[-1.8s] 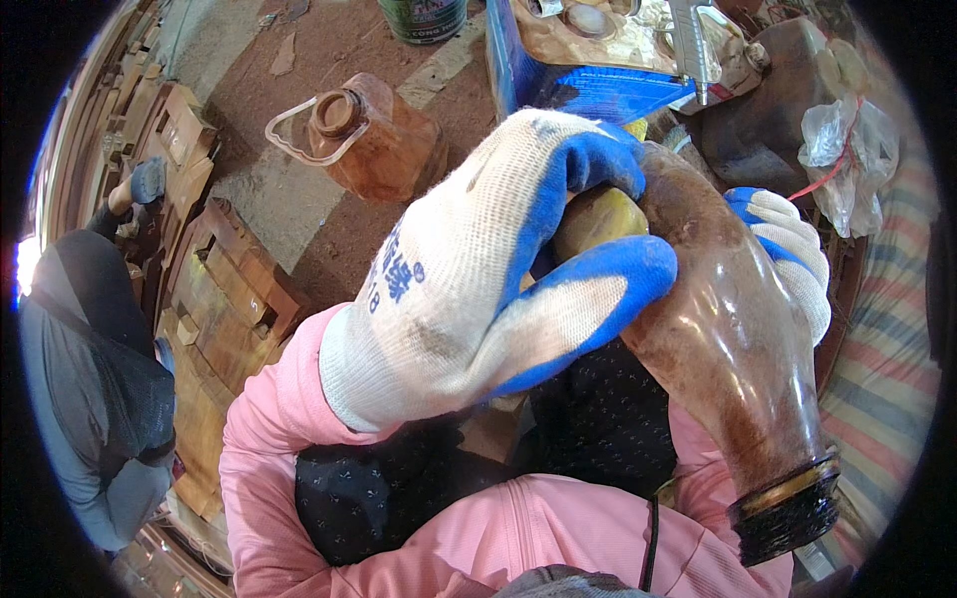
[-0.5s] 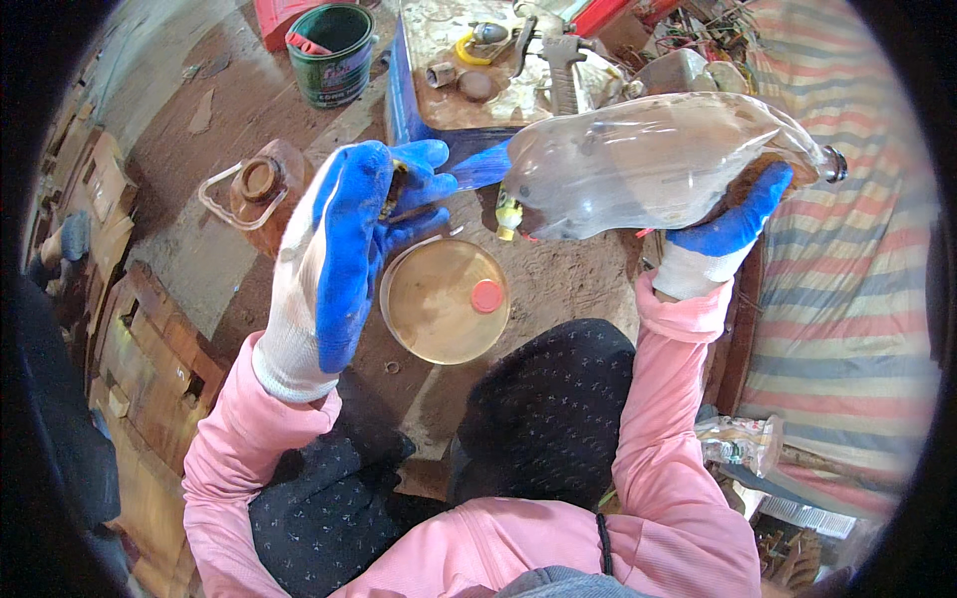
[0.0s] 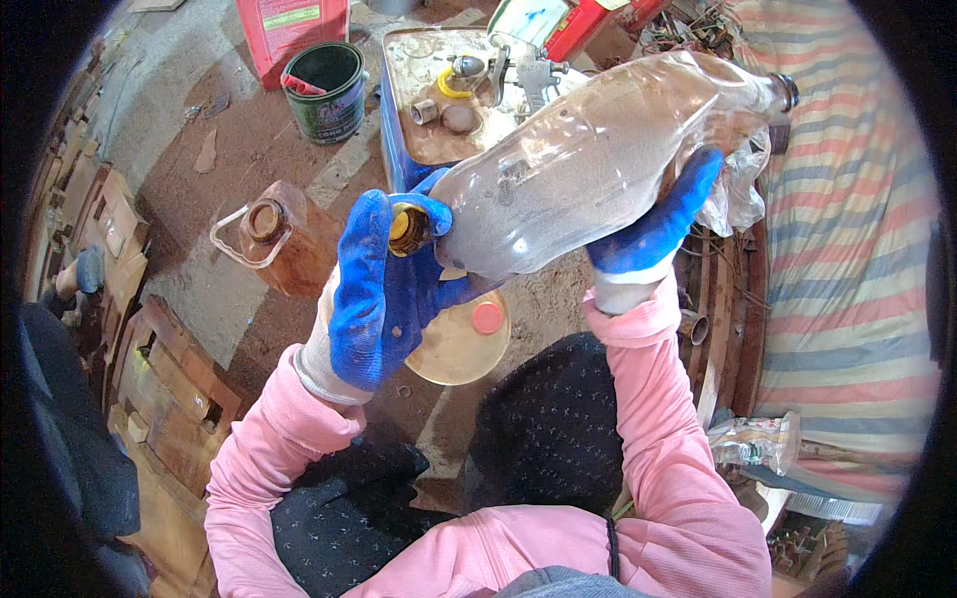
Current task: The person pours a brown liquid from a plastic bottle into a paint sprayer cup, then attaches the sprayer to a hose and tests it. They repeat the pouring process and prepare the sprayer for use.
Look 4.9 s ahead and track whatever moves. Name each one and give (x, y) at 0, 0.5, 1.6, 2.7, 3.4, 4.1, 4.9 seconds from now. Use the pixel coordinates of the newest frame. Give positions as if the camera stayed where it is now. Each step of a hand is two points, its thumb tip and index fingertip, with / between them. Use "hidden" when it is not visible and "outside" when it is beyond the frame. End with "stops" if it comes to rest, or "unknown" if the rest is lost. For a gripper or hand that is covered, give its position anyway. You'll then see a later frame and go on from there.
brown-stained clear plastic bottle: (595, 164) (590, 120) (416, 231) (436, 249) (434, 250) (432, 242) (472, 309)
yellow bottle cap: (407, 229) (388, 224) (272, 233) (352, 324) (356, 326) (348, 323) (311, 281)
left hand: (362, 195)/(443, 206) (338, 193)/(418, 194) (242, 222)/(298, 193) (361, 350)/(379, 316) (363, 359)/(374, 327) (359, 346)/(370, 314) (320, 307)/(315, 252)
right hand: (714, 159)/(645, 97) (562, 187)/(560, 150) (452, 343)/(457, 222) (471, 328)/(467, 227) (475, 325)/(466, 223) (472, 316)/(457, 216) (510, 358)/(490, 271)

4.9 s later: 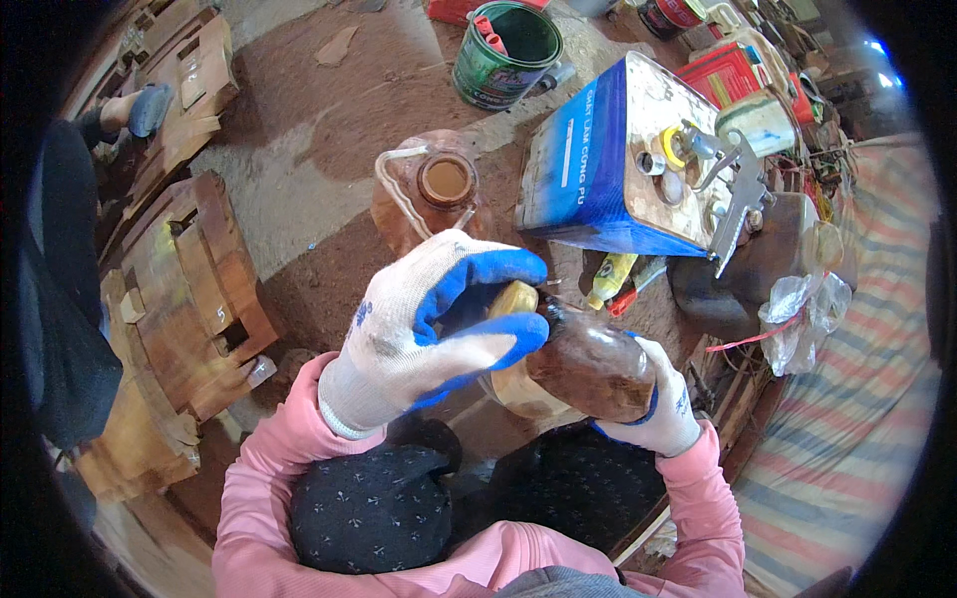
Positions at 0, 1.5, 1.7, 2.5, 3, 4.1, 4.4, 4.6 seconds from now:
brown-stained clear plastic bottle: (588, 362) (574, 386) (577, 381) (593, 380) (626, 384) (715, 400) (739, 398) (751, 383)
yellow bottle cap: (514, 302) (537, 357) (539, 345) (550, 348) (569, 327) hidden hidden hidden
left hand: (520, 340)/(530, 269) (481, 380)/(502, 304) (482, 354)/(487, 292) (479, 362)/(494, 284) (546, 380)/(602, 277) (702, 337)/(722, 267) (790, 329)/(831, 271) (811, 201)/(814, 174)
right hand: (598, 418)/(626, 338) (585, 424)/(608, 359) (588, 422)/(609, 357) (582, 421)/(616, 354) (586, 418)/(631, 351) (610, 386)/(670, 330) (632, 384)/(690, 326) (637, 353)/(713, 305)

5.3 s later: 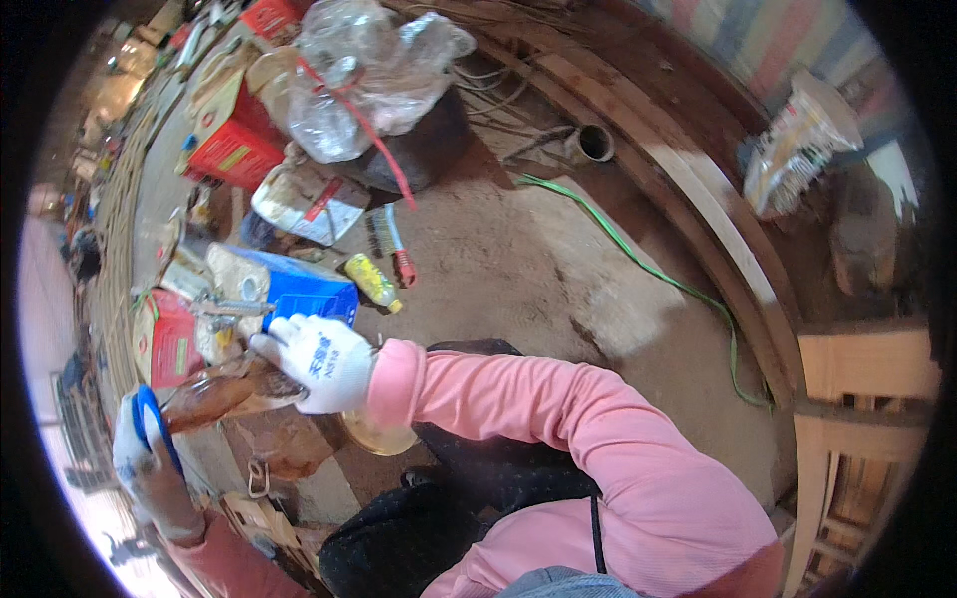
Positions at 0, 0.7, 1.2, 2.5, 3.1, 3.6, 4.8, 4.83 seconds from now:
brown-stained clear plastic bottle: (232, 392) (259, 425) (375, 265) (311, 334) stops
metal spray gun with paint cup: (202, 296) (202, 296) (202, 296) (200, 273) (246, 432) (254, 445) (233, 406) (233, 406)
left hand: (147, 422)/(140, 396) (232, 443)/(201, 418) (207, 500)/(198, 480) (306, 475)/(277, 456) (278, 446)/(184, 415) (287, 456)/(198, 434) (261, 448)/(230, 422) (261, 447)/(231, 421)
right hand: (299, 399)/(258, 341) (294, 447)/(244, 396) (400, 242)/(413, 210) (255, 301)/(247, 278) (340, 409)/(321, 402) (344, 421)/(315, 402) (322, 416)/(314, 401) (322, 419)/(312, 403)

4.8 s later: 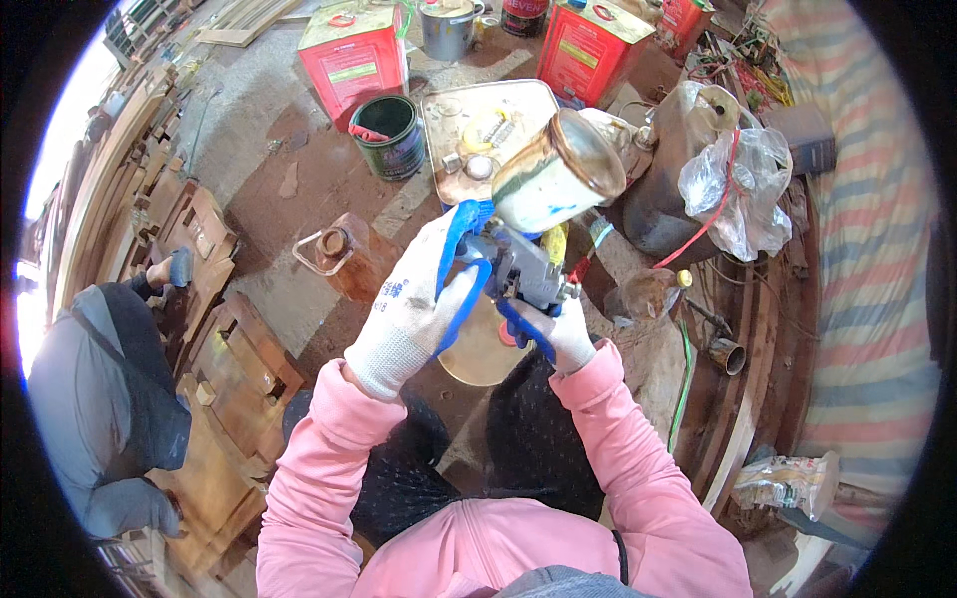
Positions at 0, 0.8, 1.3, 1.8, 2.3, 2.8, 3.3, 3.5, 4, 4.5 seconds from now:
metal spray gun with paint cup: (535, 227) (523, 250) (495, 276) (542, 221) (554, 216) (573, 210) (580, 132) (557, 108) (543, 84) (543, 86)
left hand: (475, 272)/(473, 214) (488, 288)/(459, 184) (515, 324)/(469, 191) (433, 238)/(387, 150) (482, 308)/(470, 291) (484, 328)/(470, 305) (502, 464)/(497, 415) (481, 460)/(476, 407) (469, 413)/(471, 364) (479, 430)/(471, 398)
right hand: (504, 304)/(503, 282) (497, 306)/(502, 276) (494, 320)/(495, 286) (505, 289)/(499, 267) (525, 290)/(508, 272) (546, 258)/(532, 263) (562, 174)/(562, 171) (543, 143)/(548, 147) (536, 129)/(549, 130) (535, 154)/(548, 141)

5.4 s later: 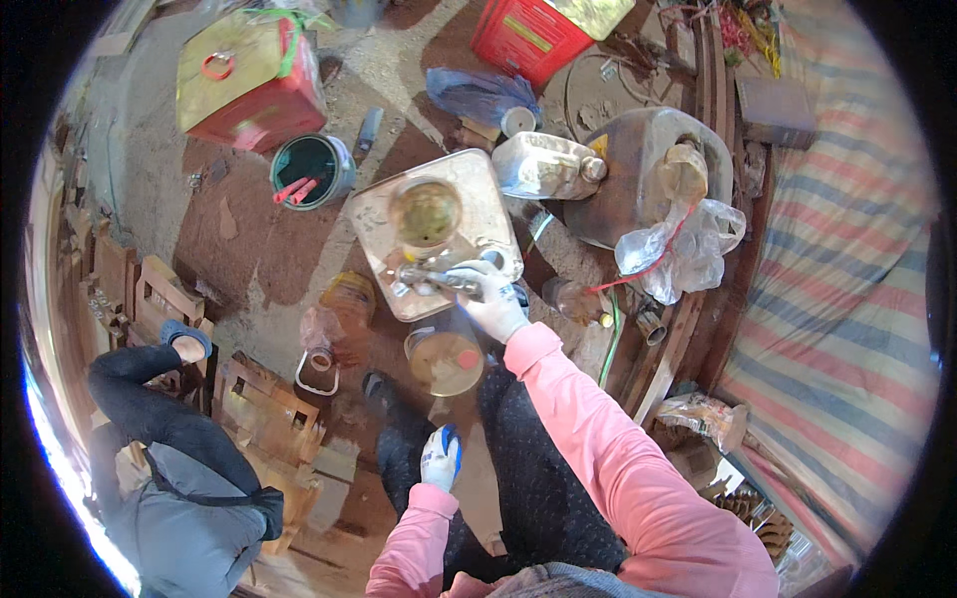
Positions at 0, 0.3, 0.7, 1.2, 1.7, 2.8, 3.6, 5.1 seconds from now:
left hand: (457, 441)/(451, 429) (467, 443)/(460, 432) (447, 349)/(433, 331) (467, 463)/(421, 440) (460, 498)/(427, 482) (447, 492)/(442, 487) (388, 539)/(389, 535) (233, 452)/(248, 448)
right hand: (459, 297)/(452, 277) (452, 307)/(450, 283) (454, 311)/(454, 280) (538, 384)/(547, 342) (532, 442)/(536, 408) (549, 412)/(551, 404) (429, 433)/(442, 423) (193, 116)/(210, 111)

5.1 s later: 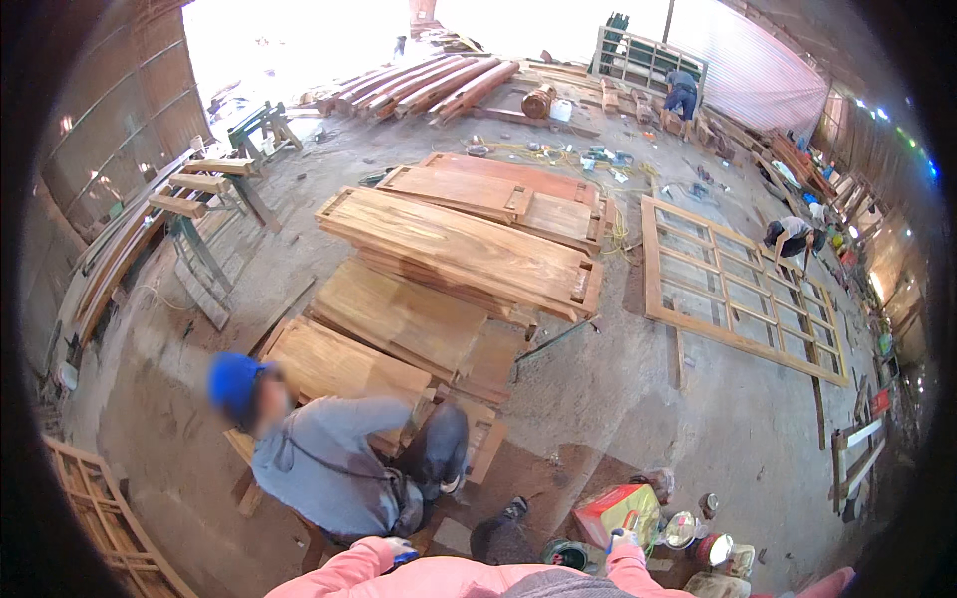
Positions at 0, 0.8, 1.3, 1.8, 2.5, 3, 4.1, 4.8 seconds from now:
left hand: (416, 545)/(412, 547) (474, 511)/(472, 517) (480, 385)/(477, 387) (524, 353)/(523, 353) (727, 333)/(726, 337) (770, 376)/(769, 377) (787, 404)/(786, 398) (781, 408)/(781, 405)
right hand: (612, 535)/(612, 537) (757, 431)/(759, 447) (704, 445)/(700, 459) (568, 536)/(567, 535) (702, 471)/(699, 468) (655, 414)/(658, 409) (706, 408)/(698, 408) (704, 404)/(695, 405)

